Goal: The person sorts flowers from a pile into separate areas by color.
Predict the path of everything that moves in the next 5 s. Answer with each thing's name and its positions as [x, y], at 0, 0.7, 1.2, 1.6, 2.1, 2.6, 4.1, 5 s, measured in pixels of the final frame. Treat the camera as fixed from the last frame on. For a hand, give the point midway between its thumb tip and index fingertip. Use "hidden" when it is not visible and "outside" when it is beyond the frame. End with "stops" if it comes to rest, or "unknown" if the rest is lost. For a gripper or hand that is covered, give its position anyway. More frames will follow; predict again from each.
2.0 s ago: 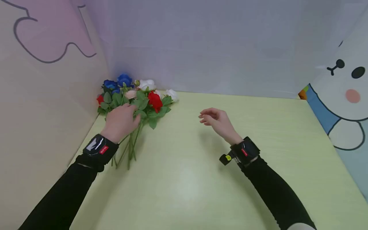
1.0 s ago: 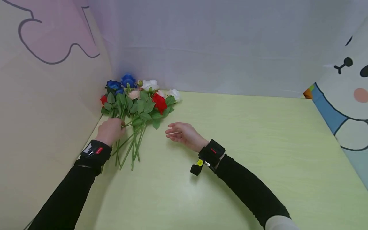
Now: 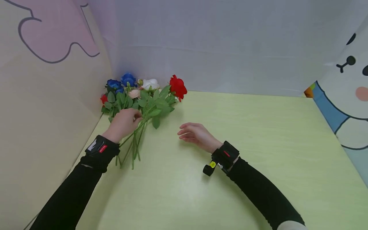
red rose: [152, 109] [186, 103] [200, 108] [205, 111] [213, 113] [241, 113] [291, 125] [293, 128]
left hand: [142, 119] [186, 114] [202, 116] [207, 117] [204, 119] [191, 119] [181, 119] [179, 121]
right hand: [182, 128] [198, 133] [198, 134] [203, 133] [213, 134] [241, 132] [292, 141] [298, 146]

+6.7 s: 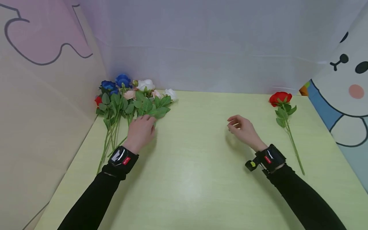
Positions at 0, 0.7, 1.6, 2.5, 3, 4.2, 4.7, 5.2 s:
white rose: [143, 110] [143, 110] [142, 112] [143, 108] [153, 103] [192, 105] [195, 111] [198, 111]
left hand: [154, 123] [131, 127] [136, 132] [141, 125] [154, 121] [194, 121] [197, 123] [197, 122]
right hand: [228, 123] [191, 121] [182, 129] [184, 129] [191, 130] [192, 133] [193, 136] [199, 136]

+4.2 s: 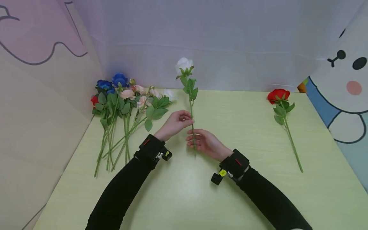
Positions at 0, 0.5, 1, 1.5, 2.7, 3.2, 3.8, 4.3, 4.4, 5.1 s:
white rose: [190, 103] [193, 109] [196, 109] [214, 111] [253, 118] [249, 118] [247, 119] [250, 119] [252, 121] [254, 121]
left hand: [192, 120] [195, 122] [195, 121] [184, 122] [179, 125] stops
right hand: [190, 132] [192, 135] [198, 135] [215, 137] [251, 136] [251, 139] [249, 138] [254, 139] [255, 139] [257, 140]

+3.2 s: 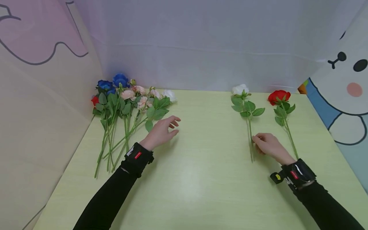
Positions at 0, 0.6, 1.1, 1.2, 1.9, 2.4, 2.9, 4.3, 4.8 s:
left hand: [179, 126] [179, 126] [178, 126] [178, 126] [178, 127] [171, 125] [157, 117] [137, 126] [137, 130]
right hand: [252, 140] [250, 139] [254, 140] [256, 141] [257, 141] [254, 137] [231, 123] [187, 123] [188, 124]

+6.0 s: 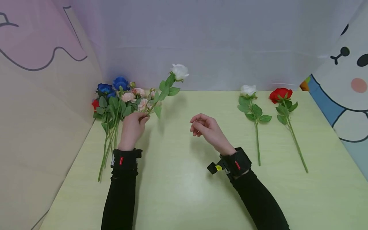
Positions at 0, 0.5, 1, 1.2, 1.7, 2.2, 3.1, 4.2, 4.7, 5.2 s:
white rose: [152, 108] [163, 106] [169, 104] [170, 106] [176, 110] [179, 114] [201, 116] [263, 119] [256, 124] [253, 125]
left hand: [148, 117] [161, 115] [172, 117] [175, 118] [180, 120] [182, 122] [179, 118] [176, 120] stops
right hand: [191, 123] [192, 123] [190, 126] [187, 128] [179, 139] [179, 141] [201, 140] [258, 138] [254, 141] [253, 140]

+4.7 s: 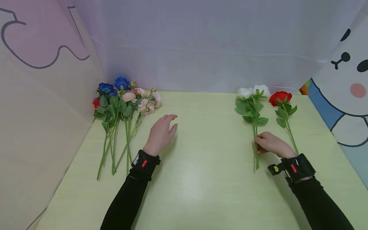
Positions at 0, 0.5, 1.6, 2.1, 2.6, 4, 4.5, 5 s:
left hand: [176, 121] [176, 121] [175, 121] [171, 121] [161, 120] [131, 138] stops
right hand: [253, 143] [252, 142] [250, 139] [247, 127] [223, 125] [182, 134] stops

